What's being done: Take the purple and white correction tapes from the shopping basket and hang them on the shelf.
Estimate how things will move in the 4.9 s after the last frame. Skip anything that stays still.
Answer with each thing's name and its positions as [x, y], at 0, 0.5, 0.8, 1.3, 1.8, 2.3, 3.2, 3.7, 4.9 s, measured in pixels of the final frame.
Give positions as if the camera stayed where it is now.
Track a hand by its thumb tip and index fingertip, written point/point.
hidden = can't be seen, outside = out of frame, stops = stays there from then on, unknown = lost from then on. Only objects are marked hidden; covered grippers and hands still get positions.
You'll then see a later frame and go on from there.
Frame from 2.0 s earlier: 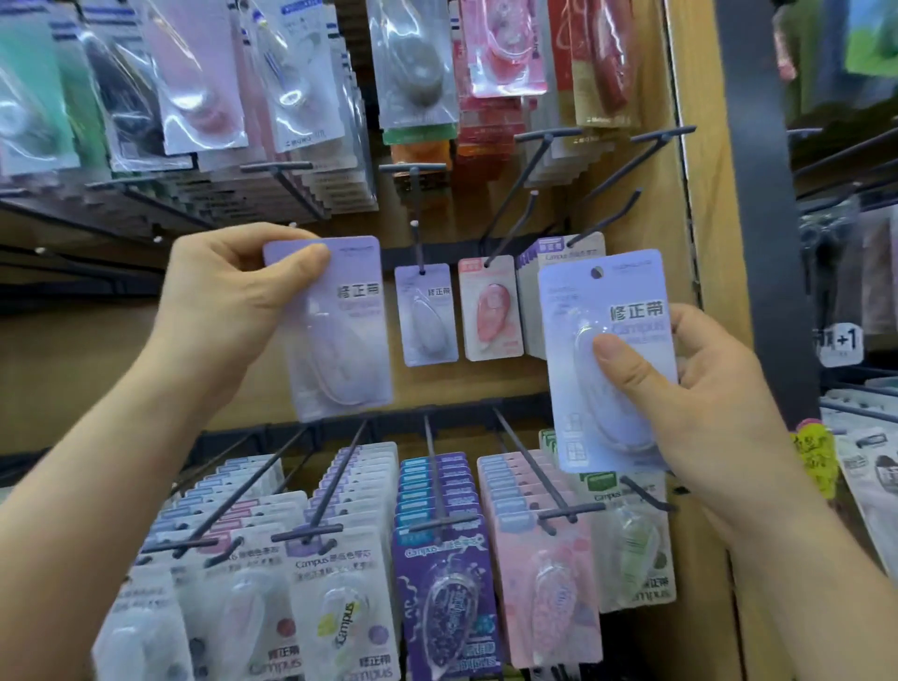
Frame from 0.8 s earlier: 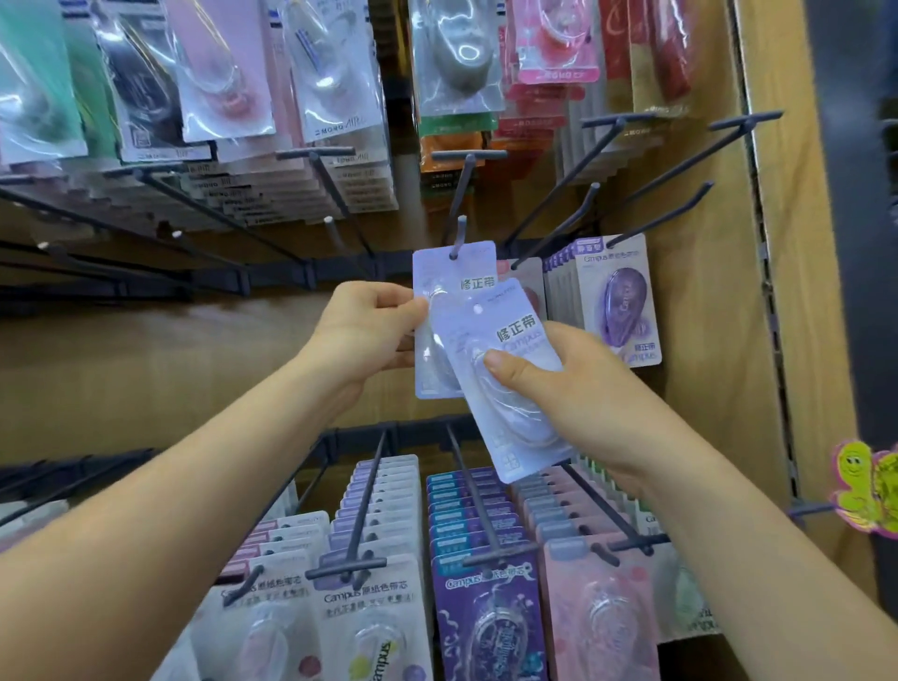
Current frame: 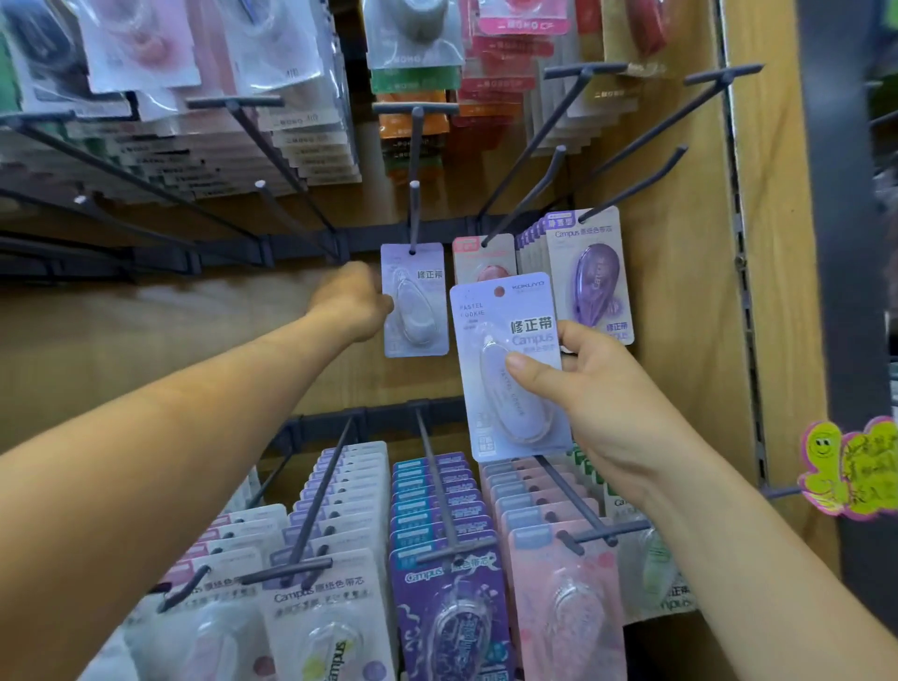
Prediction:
lavender correction tape pack: [414, 300] [405, 262] hidden hidden hidden hidden hidden hidden hidden
lavender correction tape pack: [511, 368] [476, 362] [421, 327] [408, 279] [423, 302] [423, 300] [415, 299] [415, 299] hidden
left hand: [382, 298]/[376, 298] [456, 283]/[468, 294] [398, 230]/[411, 235] [416, 167]/[424, 177] [387, 204]/[420, 216] [424, 302]/[417, 292] [369, 328]/[364, 335] outside unknown
right hand: [505, 359]/[499, 335] [482, 355]/[469, 325] [453, 347]/[421, 346] [455, 327]/[421, 359] [468, 333]/[431, 367] [458, 326]/[453, 350] [423, 410]/[405, 401] outside unknown

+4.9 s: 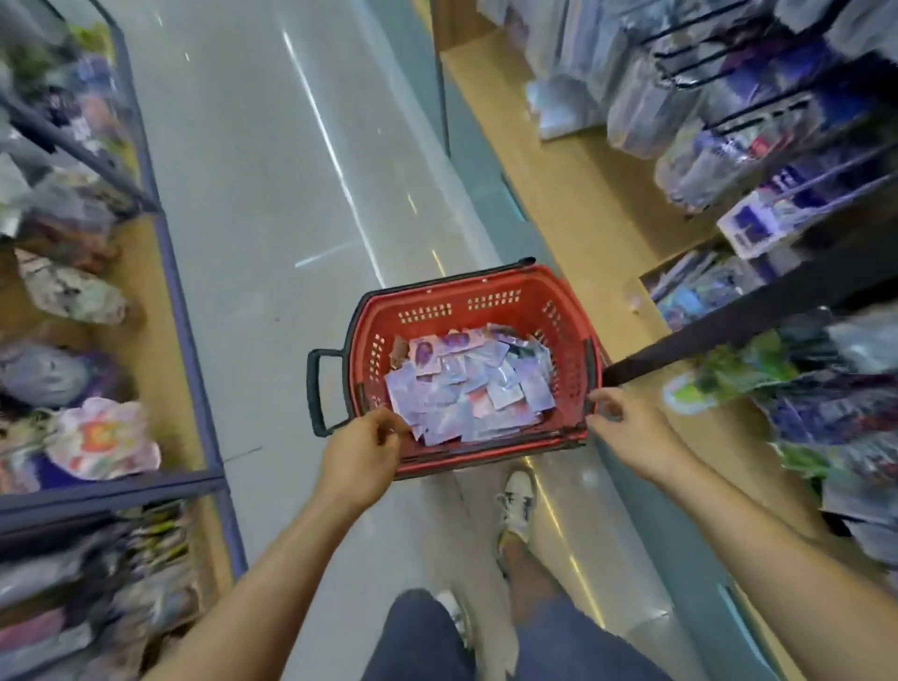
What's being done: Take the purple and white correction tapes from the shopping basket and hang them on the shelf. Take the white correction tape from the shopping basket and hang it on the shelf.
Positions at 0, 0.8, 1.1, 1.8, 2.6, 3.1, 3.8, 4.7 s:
lavender correction tape pack: hidden [452, 366] [452, 366] [454, 366] [457, 365] [468, 363] [477, 344] [534, 332]
lavender correction tape pack: hidden [452, 419] [457, 414] [474, 376] [499, 376] [507, 368] [501, 350] [539, 386]
lavender correction tape pack: hidden hidden hidden [495, 370] [510, 395] [512, 397] [493, 384] [487, 428]
left hand: [392, 437]/[409, 433] [436, 405]/[435, 394] [441, 410]/[440, 388] [465, 374]/[467, 390] [470, 375]/[464, 371] [477, 361]/[453, 358] [491, 364]/[477, 351] [516, 331]/[537, 333]
right hand: [586, 422]/[578, 408] [469, 351]/[491, 341] [466, 350]/[483, 349] [488, 370]/[486, 354] [494, 368]/[497, 364] [507, 361]/[506, 357] [489, 340]/[503, 305] [541, 323]/[603, 292]

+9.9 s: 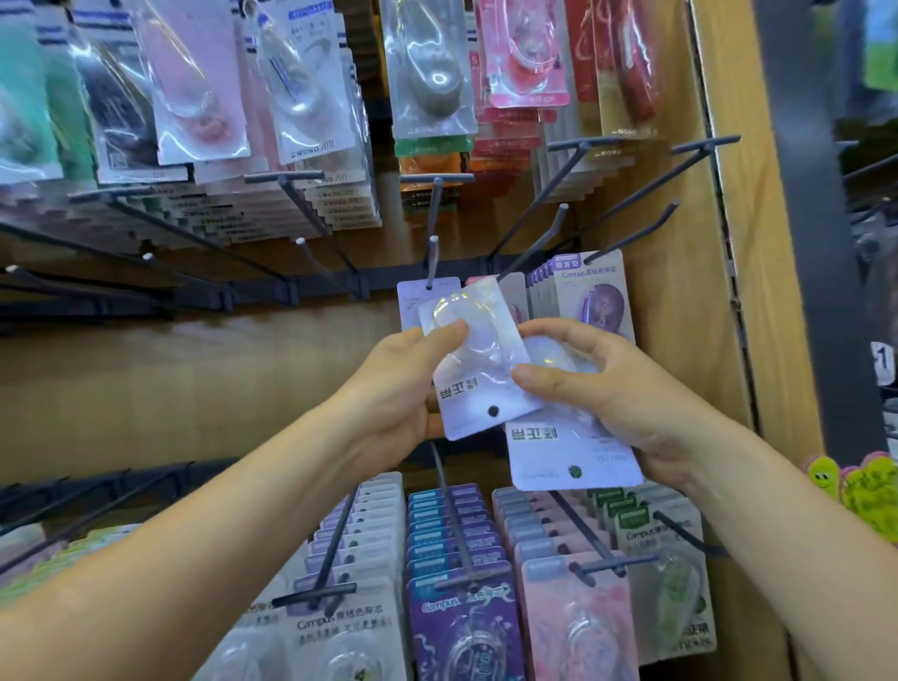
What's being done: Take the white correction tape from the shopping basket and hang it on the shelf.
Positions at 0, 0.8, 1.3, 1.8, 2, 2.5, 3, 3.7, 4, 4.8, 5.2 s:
lavender correction tape pack: [480, 358] [484, 335] [456, 318] [433, 320] [435, 315] [420, 334] [425, 332] [420, 292] [420, 292] hidden hidden
lavender correction tape pack: hidden hidden hidden hidden hidden hidden [491, 346] [429, 359] [416, 378] [436, 272] [441, 314]
lavender correction tape pack: [568, 417] [585, 424] [576, 427] [557, 437] [563, 432] [526, 422] [542, 408] [498, 419] [572, 354] [452, 369] [440, 405]
left hand: [467, 327]/[493, 334] [435, 344]/[447, 328] [442, 291]/[446, 249] [425, 282]/[423, 233] [427, 258]/[418, 217] [435, 340]/[413, 273] [434, 350]/[432, 303] [432, 317]/[437, 320] [381, 304]/[402, 302] [423, 223]/[429, 224] [419, 215]/[442, 251]
right hand: [513, 377]/[504, 331] [547, 339]/[516, 344] [525, 341]/[498, 337] [501, 352]/[474, 358] [501, 332]/[468, 346] [485, 345]/[467, 355] [511, 355]/[551, 274] [477, 379]/[469, 335] [563, 323]/[549, 304] [446, 398]/[431, 348] [423, 439]/[414, 392]

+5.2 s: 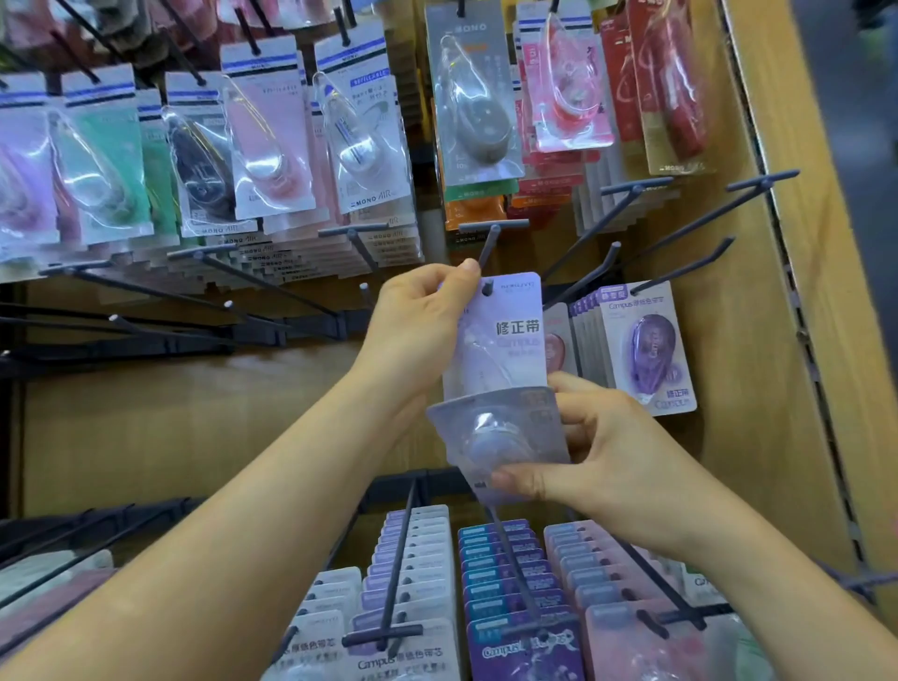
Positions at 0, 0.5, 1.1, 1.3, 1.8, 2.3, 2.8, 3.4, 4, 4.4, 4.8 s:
lavender correction tape pack: [497, 351] [480, 372] [482, 368] [479, 368] [455, 422] [455, 422] [455, 422] hidden hidden hidden hidden
lavender correction tape pack: [500, 442] [526, 433] [583, 420] [585, 406] [522, 432] [500, 365] [504, 376] [489, 371] [491, 368] [474, 394] hidden
left hand: [472, 257]/[495, 290] [487, 372]/[482, 353] [490, 367]/[469, 388] [466, 362]/[435, 395] [472, 364]/[484, 379] [490, 265]/[485, 271] [472, 313]/[482, 297] [474, 344]/[457, 345] [472, 348]/[448, 348] [270, 500]/[299, 491] unknown
right hand: [485, 478]/[472, 429] [505, 465]/[507, 424] [587, 374]/[585, 362] [599, 396]/[621, 361] [539, 489]/[511, 443] [499, 433]/[483, 405] [500, 419]/[486, 414] [488, 436]/[487, 395] [492, 476]/[483, 429] [321, 594]/[298, 561] unknown

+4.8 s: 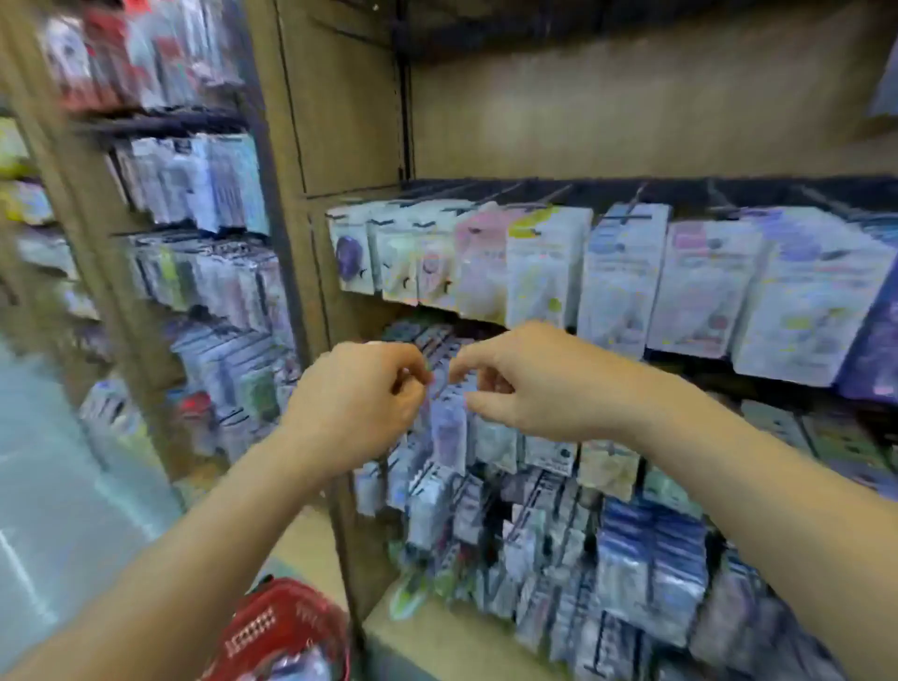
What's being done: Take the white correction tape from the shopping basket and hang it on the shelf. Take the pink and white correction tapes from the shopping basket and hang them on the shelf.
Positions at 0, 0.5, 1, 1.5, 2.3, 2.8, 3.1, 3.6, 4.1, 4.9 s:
lavender correction tape pack: hidden hidden outside outside outside outside outside [256, 673] outside [307, 659]
left hand: [415, 377]/[433, 381] [145, 658]/[172, 645] outside outside outside outside outside outside outside outside
right hand: [457, 392]/[441, 376] [293, 581]/[290, 575] [293, 623]/[289, 611] outside/[309, 674] outside outside/[291, 673] outside/[259, 673] outside [255, 678]/outside outside

